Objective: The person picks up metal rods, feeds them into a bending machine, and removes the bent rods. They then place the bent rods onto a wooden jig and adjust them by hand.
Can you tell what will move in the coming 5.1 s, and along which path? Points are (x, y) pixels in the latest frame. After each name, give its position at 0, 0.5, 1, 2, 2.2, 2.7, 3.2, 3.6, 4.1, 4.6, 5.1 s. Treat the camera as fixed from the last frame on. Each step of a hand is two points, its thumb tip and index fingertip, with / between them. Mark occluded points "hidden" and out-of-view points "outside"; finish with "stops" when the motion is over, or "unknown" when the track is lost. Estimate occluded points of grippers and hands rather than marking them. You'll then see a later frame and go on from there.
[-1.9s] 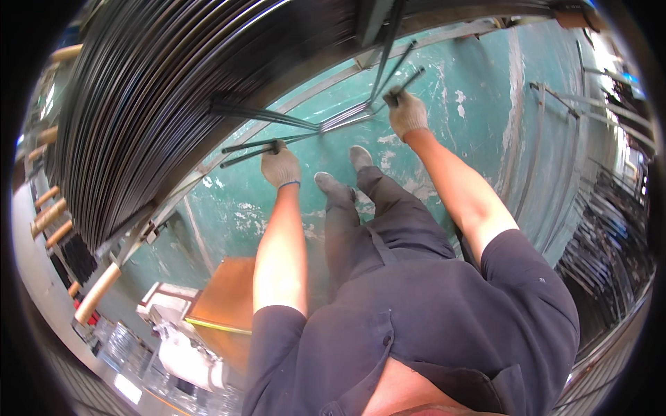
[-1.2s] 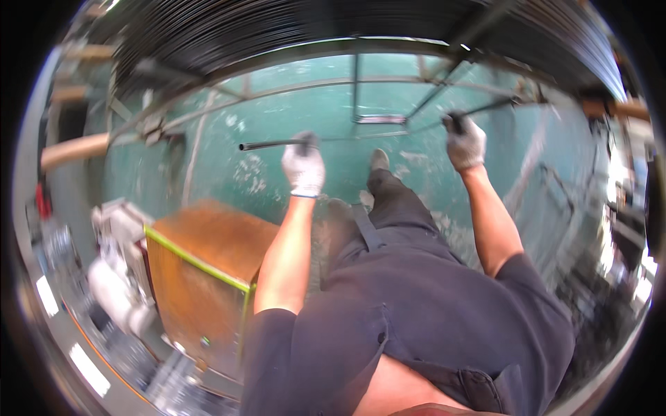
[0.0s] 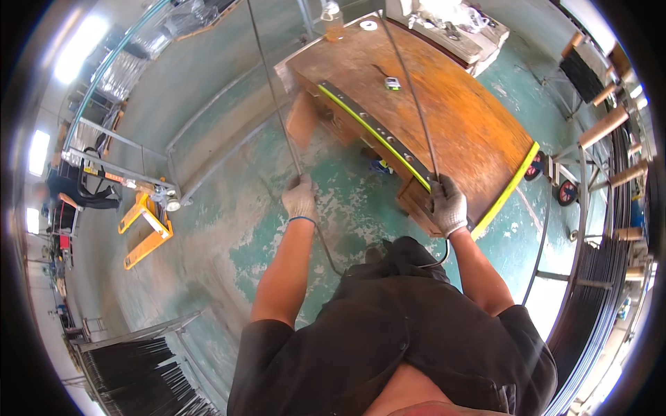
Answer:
U-shaped bent metal rod: (393, 270) (318, 187) (284, 113) (297, 66) (301, 67) (308, 75) (304, 74) (304, 73) (305, 75) (303, 73) (304, 62)
left hand: (308, 173)/(309, 176) (282, 182)/(281, 181) (245, 115)/(245, 115) (264, 73)/(263, 75) (268, 75)/(267, 76) (269, 77)/(269, 78) (269, 78)/(269, 79) (268, 76)/(268, 78) (268, 78)/(268, 80) (268, 76)/(267, 78) (269, 73)/(268, 74)
right hand: (436, 180)/(433, 175) (335, 91)/(339, 96) (306, 62)/(310, 68) (305, 35)/(312, 38) (308, 36)/(315, 40) (323, 47)/(324, 49) (320, 42)/(322, 44) (318, 40)/(320, 43) (319, 41)/(322, 43) (317, 41)/(321, 41) (317, 36)/(319, 35)

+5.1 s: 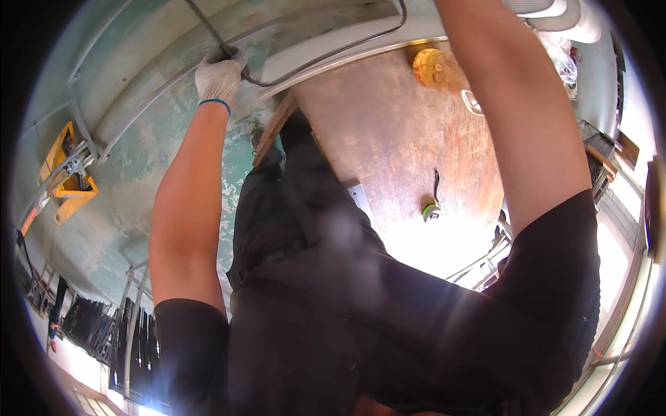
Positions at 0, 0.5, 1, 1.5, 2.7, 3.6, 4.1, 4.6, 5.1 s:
U-shaped bent metal rod: (331, 54) (257, 81) (220, 162) (181, 164) (323, 54) (336, 53) stops
clear bottle of amber tea: (442, 73) (442, 73) (481, 65) (506, 64) stops
left hand: (242, 54)/(238, 53) (218, 78)/(215, 73) (189, 109)/(188, 106) (150, 123)/(150, 123) (225, 46)/(222, 44) (229, 51)/(226, 50) (234, 49)/(229, 48) stops
right hand: outside (390, 91)/(420, 97) (450, 56)/(476, 71) (361, 66)/(381, 55) outside outside outside outside outside

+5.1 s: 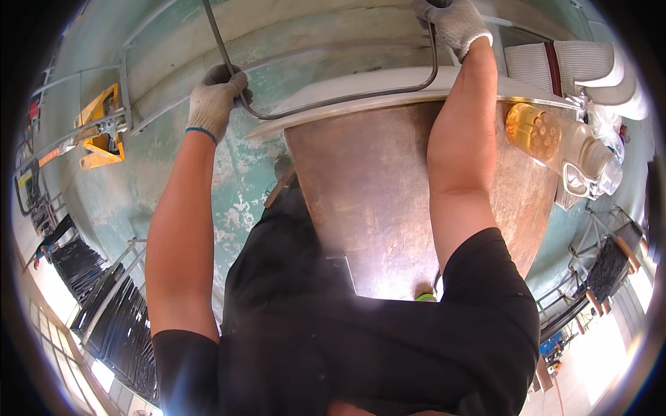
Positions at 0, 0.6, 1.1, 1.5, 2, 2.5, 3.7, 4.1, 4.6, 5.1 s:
U-shaped bent metal rod: (349, 98) (351, 97) (349, 98) (355, 110) (253, 148) (223, 94) (246, 310) (247, 306) (239, 299) (243, 305)
left hand: (243, 73)/(242, 72) (242, 74)/(240, 73) (242, 76)/(241, 75) (231, 94)/(228, 89) (216, 113)/(218, 111) (213, 135)/(213, 141) (234, 210)/(236, 212) (233, 193)/(234, 194) (229, 180)/(225, 185) (231, 189)/(228, 194)
right hand: (418, 2)/(420, 4) (421, 2)/(423, 1) outside (409, 10)/(409, 8) outside (170, 286)/(181, 270) (235, 388)/(243, 390) (233, 385)/(241, 385) (226, 377)/(235, 376) (233, 382)/(242, 381)

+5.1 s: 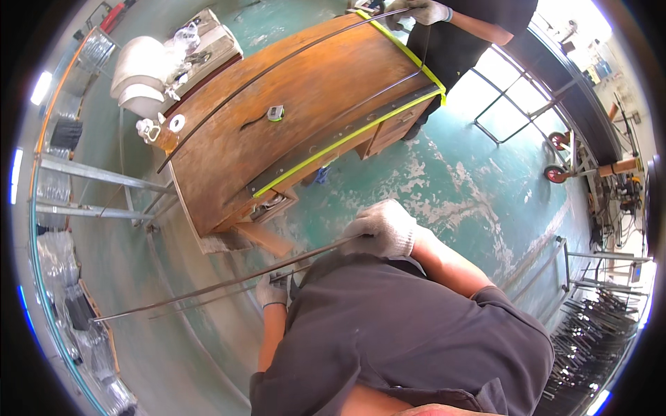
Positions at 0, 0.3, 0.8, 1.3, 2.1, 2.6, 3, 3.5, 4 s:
U-shaped bent metal rod: (323, 250) (333, 250) (319, 238) (307, 217) (320, 209) (325, 204) stops
left hand: (266, 272)/(270, 274) (267, 273)/(272, 271) (266, 252)/(271, 256) (262, 242)/(267, 242) (274, 245)/(280, 241) (276, 240)/(279, 240) (276, 236)/(277, 237) (276, 241)/(280, 241) (275, 234)/(282, 233)
right hand: (354, 248)/(355, 237) (363, 241)/(364, 231) (335, 213)/(338, 203) (320, 189)/(326, 181) (344, 169)/(347, 160) (348, 167)/(350, 159) (349, 165)/(349, 157) (348, 164)/(350, 155) (347, 168)/(350, 162)

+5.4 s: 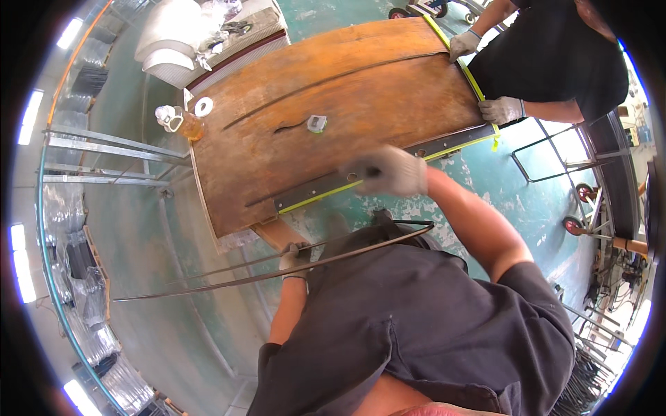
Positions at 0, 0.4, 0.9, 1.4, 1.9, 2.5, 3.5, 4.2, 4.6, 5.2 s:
U-shaped bent metal rod: (333, 259) (305, 206) (344, 158) (355, 194) (370, 196) (370, 215) (376, 217) (378, 216) (380, 216) (385, 217)
left hand: (295, 243)/(293, 244) (295, 245)/(292, 244) (294, 257)/(293, 254) (297, 248)/(302, 248) (299, 241)/(304, 243) (303, 250)/(304, 248) (298, 239)/(300, 236) (299, 237)/(304, 235) (300, 238)/(305, 238) (306, 241)/(310, 242)
right hand: (361, 190)/(353, 174) (299, 136)/(289, 116) (269, 170)/(271, 171) (299, 212)/(295, 205) (317, 210)/(310, 203) (321, 234)/(312, 225) (332, 234)/(323, 221) (332, 231)/(325, 217) stops

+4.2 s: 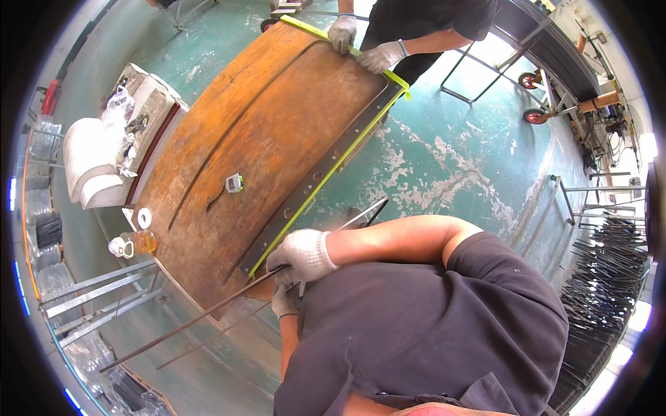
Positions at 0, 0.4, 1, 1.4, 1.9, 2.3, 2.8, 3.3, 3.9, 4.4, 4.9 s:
U-shaped bent metal rod: (333, 232) (334, 231) (338, 230) (303, 265) (294, 274) (302, 269) (301, 265) (299, 265) (299, 268) (299, 268) (308, 258)
right hand: (285, 281)/(275, 271) (285, 282)/(275, 271) (287, 280)/(278, 271) (289, 285)/(283, 275) (294, 287)/(288, 279) (293, 288)/(287, 279) (294, 285)/(287, 276) (292, 283)/(285, 275) (294, 282)/(287, 276) (294, 281)/(288, 275) (297, 275)/(292, 268)

